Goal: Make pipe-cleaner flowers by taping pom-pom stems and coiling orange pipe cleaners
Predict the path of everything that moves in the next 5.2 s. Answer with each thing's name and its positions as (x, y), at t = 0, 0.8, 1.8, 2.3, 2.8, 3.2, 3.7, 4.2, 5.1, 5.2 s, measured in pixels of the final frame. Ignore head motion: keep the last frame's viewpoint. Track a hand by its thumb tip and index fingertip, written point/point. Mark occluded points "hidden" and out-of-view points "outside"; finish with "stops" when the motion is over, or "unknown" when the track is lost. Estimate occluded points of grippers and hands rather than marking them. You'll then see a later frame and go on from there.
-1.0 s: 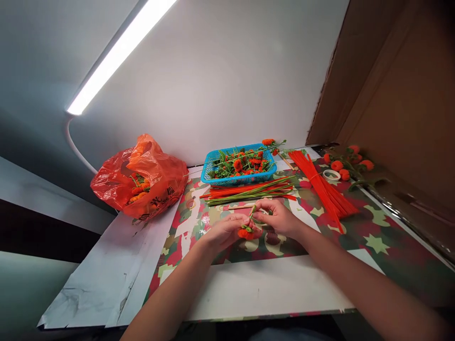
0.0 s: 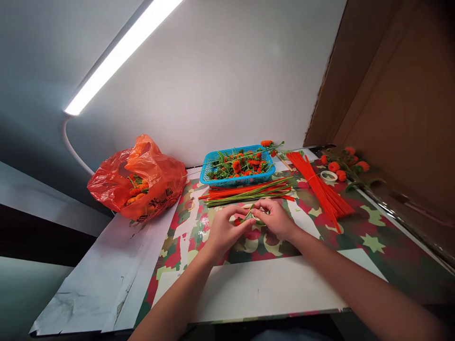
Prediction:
orange pom-pom flower with green stem: (247, 218) (247, 216) (245, 218) (246, 217) (241, 236) (246, 230) (237, 242) (240, 222) (241, 220) (234, 242)
left hand: (253, 218)/(252, 217) (251, 216)/(250, 220) (250, 218)/(251, 222) (253, 221)/(251, 220) (253, 221)/(254, 231) (255, 221)/(253, 219) (252, 228)/(250, 237) (246, 218)/(248, 220) (248, 218)/(250, 228) (251, 224)/(253, 237)
right hand: (250, 209)/(251, 216) (250, 211)/(248, 215) (251, 212)/(249, 215) (252, 211)/(249, 214) (250, 216)/(248, 217) (252, 213)/(251, 215) (250, 219)/(247, 220) stops

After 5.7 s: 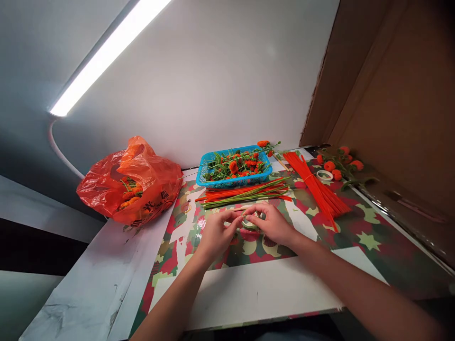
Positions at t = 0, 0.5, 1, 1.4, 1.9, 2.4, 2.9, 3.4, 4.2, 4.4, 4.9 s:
orange pom-pom flower with green stem: (237, 225) (238, 246) (233, 249) (233, 247) (205, 215) (228, 220) (237, 218) (243, 212) (245, 215) (246, 219) (244, 211)
green floral tape roll: (250, 223) (249, 220) (249, 220) (249, 221) (248, 221) (240, 211) stops
left hand: (246, 218)/(246, 224) (249, 223)/(247, 233) (249, 225)/(248, 238) (242, 222)/(245, 229) (213, 196)/(213, 202) (220, 195)/(222, 198) (229, 213)/(237, 199) (242, 212)/(243, 204) (246, 214)/(248, 211) (247, 216)/(248, 214) (243, 213)/(246, 201)
right hand: (247, 215)/(243, 216) (247, 219)/(244, 221) (248, 221)/(245, 224) (246, 219)/(244, 223) (244, 217)/(241, 224) (236, 229)/(230, 223) (240, 221)/(234, 213) (249, 213)/(249, 218) (250, 214)/(251, 218) (250, 216)/(252, 226) (250, 209)/(253, 223)

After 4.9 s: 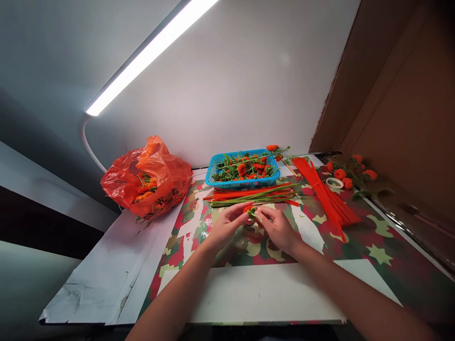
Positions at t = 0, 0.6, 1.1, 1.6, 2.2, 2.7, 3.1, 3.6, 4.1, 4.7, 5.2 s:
orange pom-pom flower with green stem: (250, 212) (253, 218) (253, 214) (253, 214) (252, 212) (252, 213) (252, 212) (251, 213) (252, 211) (252, 212) (150, 174)
left hand: (249, 214)/(253, 203) (253, 216)/(252, 215) (252, 216)/(257, 207) (252, 217)/(251, 217) (252, 214)/(250, 216) (254, 214)/(250, 216) (254, 215)/(251, 217) (252, 211)/(248, 212) (252, 214)/(249, 206) (253, 216)/(253, 210) (160, 183)/(150, 175)
right hand: (257, 211)/(259, 225) (258, 219)/(266, 228) (258, 211)/(257, 212) (256, 216)/(261, 226) (260, 208)/(259, 216) (256, 213)/(257, 220) (254, 212)/(257, 219) (257, 205)/(260, 215) (252, 217)/(254, 208) (255, 214)/(255, 210) (260, 209)/(258, 204)

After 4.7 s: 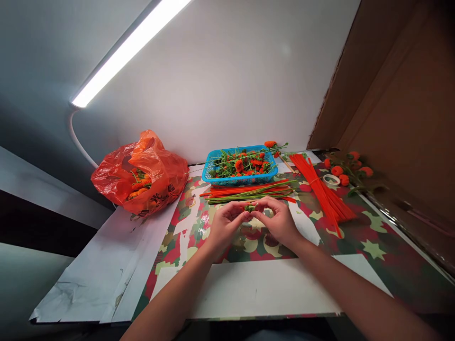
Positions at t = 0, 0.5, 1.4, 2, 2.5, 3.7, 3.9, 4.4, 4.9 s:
orange pom-pom flower with green stem: (250, 208) (142, 170) hidden hidden hidden hidden hidden hidden hidden
orange pom-pom flower: hidden hidden hidden (106, 176) (242, 223) (253, 225) (247, 219) (247, 222) (237, 229)
left hand: (250, 213)/(250, 206) (154, 180)/(143, 171) (126, 160)/(133, 162) (110, 173)/(104, 179) (233, 218)/(236, 213) (247, 220)/(246, 219) (243, 216)/(245, 217) (248, 220)/(248, 228) (231, 222)/(235, 229)
right hand: (252, 211)/(252, 207) (257, 206)/(255, 201) (253, 210)/(250, 208) (250, 214)/(249, 212) (245, 230)/(240, 214) (243, 229)/(235, 203) (240, 233)/(241, 204) (245, 229)/(243, 210) (242, 240)/(241, 221)

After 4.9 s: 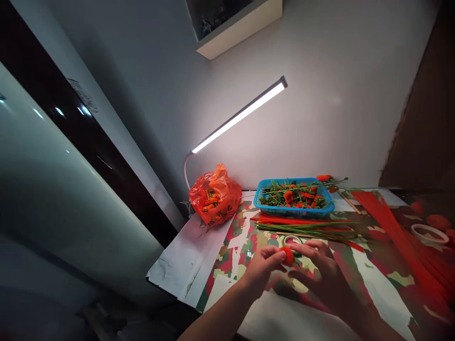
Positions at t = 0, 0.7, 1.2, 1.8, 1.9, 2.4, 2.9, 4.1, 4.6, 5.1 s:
orange pipe cleaner: hidden hidden hidden hidden hidden hidden hidden (319, 220) (304, 246) (242, 239)
orange pipe cleaner: hidden hidden hidden hidden hidden hidden hidden (301, 278) (307, 284) (363, 250)
left hand: (282, 246)/(284, 256) (209, 190)/(211, 187) (217, 194)/(216, 184) (200, 172)/(202, 168) (206, 170)/(206, 162) (286, 219)/(291, 221) (282, 218)/(286, 217) (306, 246)/(308, 251) (275, 209)/(279, 212) (253, 199)/(258, 194)
right hand: (292, 269)/(292, 249) (299, 257)/(292, 243) (297, 259)/(289, 243) (298, 256)/(289, 246) (303, 249)/(296, 242) (324, 234)/(319, 232) (308, 246)/(299, 236) (310, 230)/(307, 239) (313, 226)/(307, 238) (419, 195)/(374, 208)

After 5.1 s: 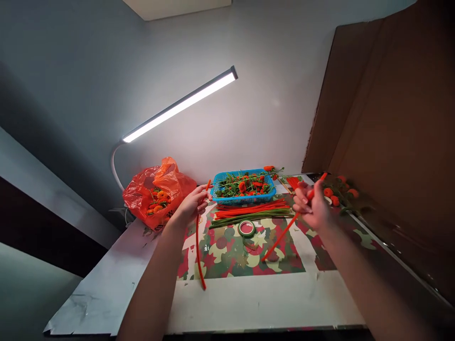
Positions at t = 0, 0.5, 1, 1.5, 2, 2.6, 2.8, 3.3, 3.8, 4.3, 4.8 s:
orange pipe cleaner: (198, 237) (204, 230) (212, 250) (212, 251) (211, 250) (213, 237) (209, 238) (207, 253) (205, 246) (201, 239) (200, 232)
orange pipe cleaner: (294, 220) (301, 222) (299, 236) (300, 234) (301, 235) (308, 238) (308, 240) (300, 222) (299, 223) (300, 223) (298, 229)
left hand: (209, 193)/(213, 188) (244, 219)/(248, 217) (254, 228)/(256, 226) (255, 226)/(255, 228) (255, 228)/(254, 230) (257, 237)/(260, 240) (257, 236)/(259, 241) (257, 233)/(253, 240) (254, 232)/(255, 232) (253, 232)/(254, 236) (251, 234)/(255, 236)
right hand: (320, 175)/(299, 188) (263, 214)/(259, 219) (258, 223)/(255, 230) (258, 226)/(258, 235) (256, 225)/(258, 235) (261, 236)/(264, 241) (259, 239)/(264, 241) (260, 230)/(264, 239) (257, 230)/(259, 236) (258, 232)/(258, 235) (256, 233)/(259, 239)

